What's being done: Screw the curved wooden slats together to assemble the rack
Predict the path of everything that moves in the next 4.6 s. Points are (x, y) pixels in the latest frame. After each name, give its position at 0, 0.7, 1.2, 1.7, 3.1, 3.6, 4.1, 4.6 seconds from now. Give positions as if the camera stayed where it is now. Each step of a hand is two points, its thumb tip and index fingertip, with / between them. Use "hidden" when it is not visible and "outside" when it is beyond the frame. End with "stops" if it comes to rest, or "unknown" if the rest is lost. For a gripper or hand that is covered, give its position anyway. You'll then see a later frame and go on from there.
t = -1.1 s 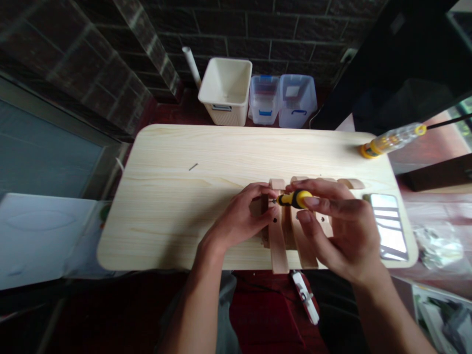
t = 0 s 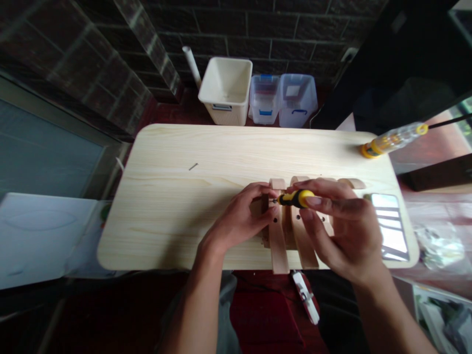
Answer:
yellow and black screwdriver: (296, 199) (297, 200) (298, 200) (297, 201) (303, 198) (307, 202) (304, 197) (305, 201)
right hand: (304, 219)/(306, 205) (302, 220)/(305, 205) (304, 219)/(306, 211) (304, 217)/(305, 209) (309, 215)/(312, 218) (315, 216)/(315, 222) (313, 211)/(306, 199) (315, 215)/(310, 211)

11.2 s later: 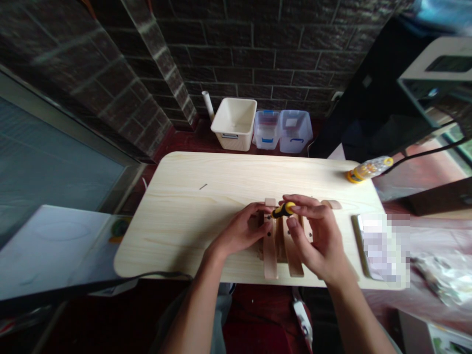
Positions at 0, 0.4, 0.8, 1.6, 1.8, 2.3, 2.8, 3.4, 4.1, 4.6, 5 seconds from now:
right hand: (290, 223)/(292, 214) (291, 224)/(292, 214) (289, 223)/(290, 213) (287, 225)/(282, 213) (287, 224)/(282, 213) (288, 224)/(281, 211) (287, 224)/(282, 211) (288, 223)/(282, 212) (288, 224)/(283, 211) stops

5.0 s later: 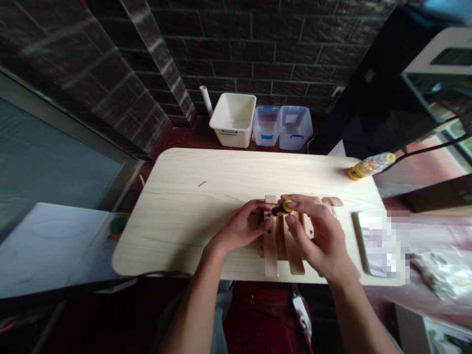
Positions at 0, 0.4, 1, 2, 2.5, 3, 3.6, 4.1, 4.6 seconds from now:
right hand: (290, 221)/(287, 208) (290, 221)/(287, 208) (290, 221)/(288, 209) (289, 222)/(288, 211) (290, 222)/(289, 211) (290, 220)/(289, 209) (284, 224)/(281, 203) (284, 222)/(278, 200) (282, 224)/(278, 198)

